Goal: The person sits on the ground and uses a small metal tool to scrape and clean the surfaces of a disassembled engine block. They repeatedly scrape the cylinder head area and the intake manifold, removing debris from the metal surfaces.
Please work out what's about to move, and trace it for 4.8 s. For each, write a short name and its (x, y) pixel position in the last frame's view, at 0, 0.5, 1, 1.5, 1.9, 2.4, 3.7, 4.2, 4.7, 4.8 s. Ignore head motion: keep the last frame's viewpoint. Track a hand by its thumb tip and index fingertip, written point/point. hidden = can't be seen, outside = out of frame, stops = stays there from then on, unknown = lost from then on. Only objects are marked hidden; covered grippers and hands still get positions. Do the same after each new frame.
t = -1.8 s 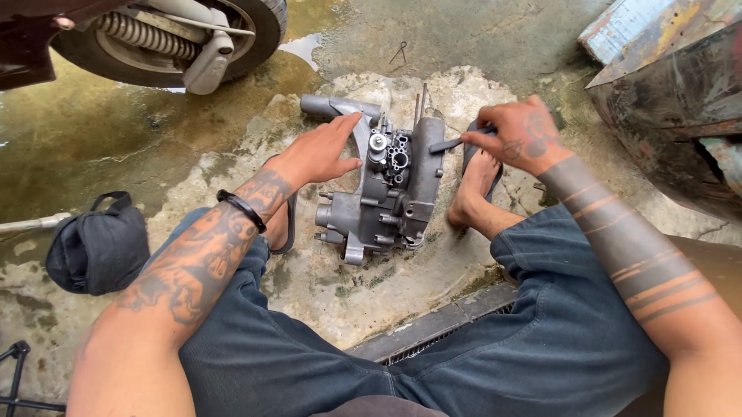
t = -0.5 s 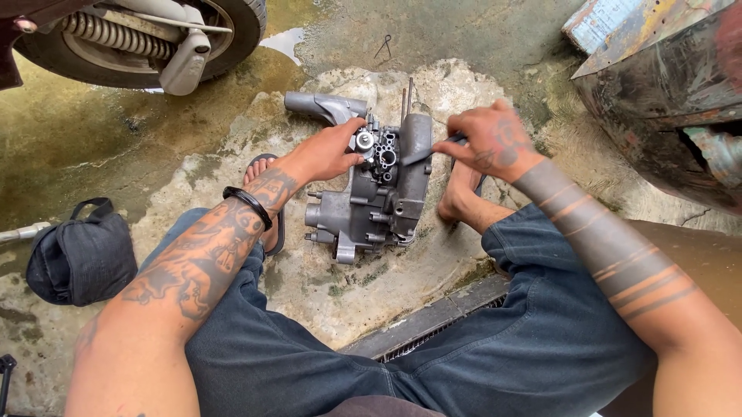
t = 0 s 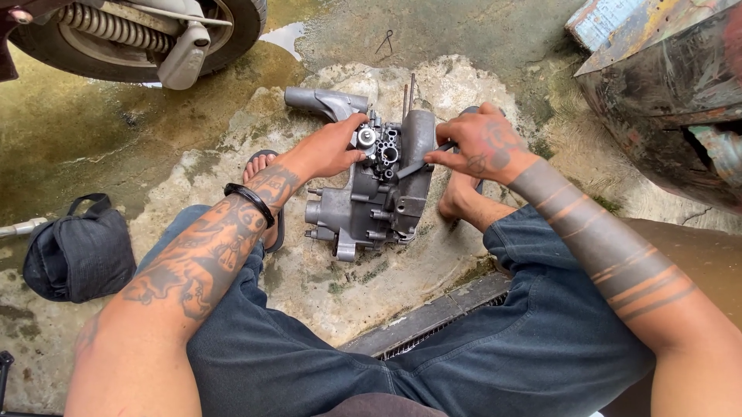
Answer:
dark flat metal scraping tool: (422, 163) (447, 148) (458, 140) (432, 167) (436, 182) (452, 172) (454, 140) (439, 151) (424, 160) (436, 153)
right hand: (425, 154)/(447, 151) (456, 137)/(482, 134) (462, 133)/(494, 132) (446, 158)/(474, 155) (455, 180)/(475, 183) (467, 172)/(491, 177) (461, 136)/(478, 135) (449, 141)/(466, 143) (437, 151)/(453, 154) (446, 147)/(459, 151)

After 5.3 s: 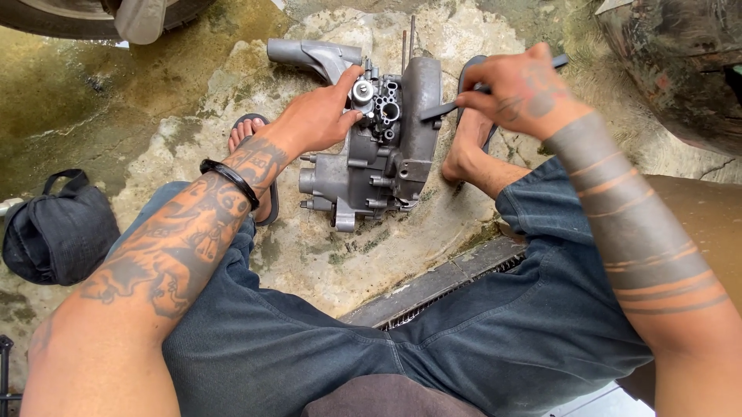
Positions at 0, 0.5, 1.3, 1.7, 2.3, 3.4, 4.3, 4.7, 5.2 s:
dark flat metal scraping tool: (443, 109) (433, 115) (436, 110) (446, 100) (430, 112) (458, 81) (423, 120) (410, 149) (427, 115)
right hand: (451, 101)/(469, 103) (444, 106)/(470, 114) (447, 101)/(460, 101) (457, 91)/(466, 89) (445, 98)/(457, 96) (471, 64)/(489, 62) (428, 115)/(453, 105) (418, 137)/(440, 124) (427, 118)/(455, 106)

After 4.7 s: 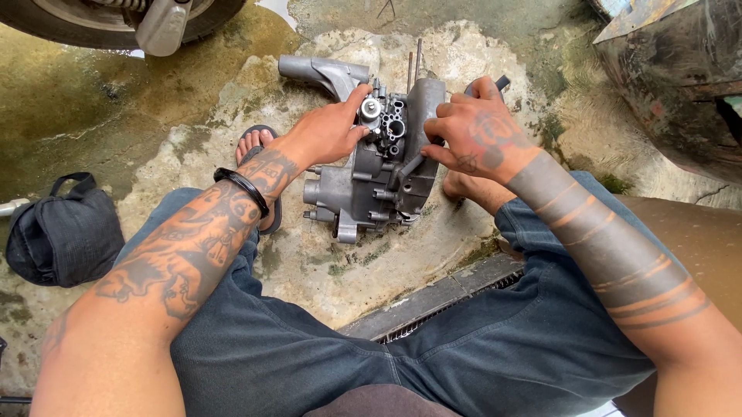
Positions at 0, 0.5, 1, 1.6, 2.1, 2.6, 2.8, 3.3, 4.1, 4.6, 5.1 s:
dark flat metal scraping tool: (414, 163) (432, 131) (420, 145) (438, 115) (417, 137) (439, 110) (419, 130) (443, 107) (439, 110) (422, 126) (427, 116)
right hand: (422, 153)/(443, 141) (432, 135)/(459, 124) (428, 134)/(451, 126) (438, 113)/(468, 110) (426, 127)/(450, 125) (440, 104)/(469, 104) (429, 119)/(452, 114) (445, 101)/(472, 99) (443, 104)/(469, 103) (433, 113)/(455, 107) (438, 104)/(462, 99)

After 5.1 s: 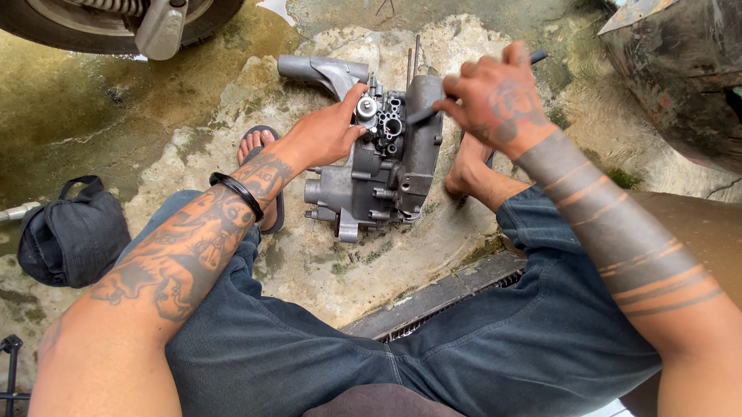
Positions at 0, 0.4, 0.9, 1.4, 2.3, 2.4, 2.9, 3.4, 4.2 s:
dark flat metal scraping tool: (424, 114) (430, 106) (443, 93) (432, 101) (429, 106) (444, 93) (430, 109) (424, 113) (421, 117)
right hand: (434, 101)/(459, 96) (439, 96)/(464, 89) (447, 89)/(474, 85) (442, 92)/(466, 90) (437, 100)/(464, 96) (448, 90)/(475, 87) (438, 102)/(461, 97) (434, 103)/(459, 104) (431, 111)/(453, 107)

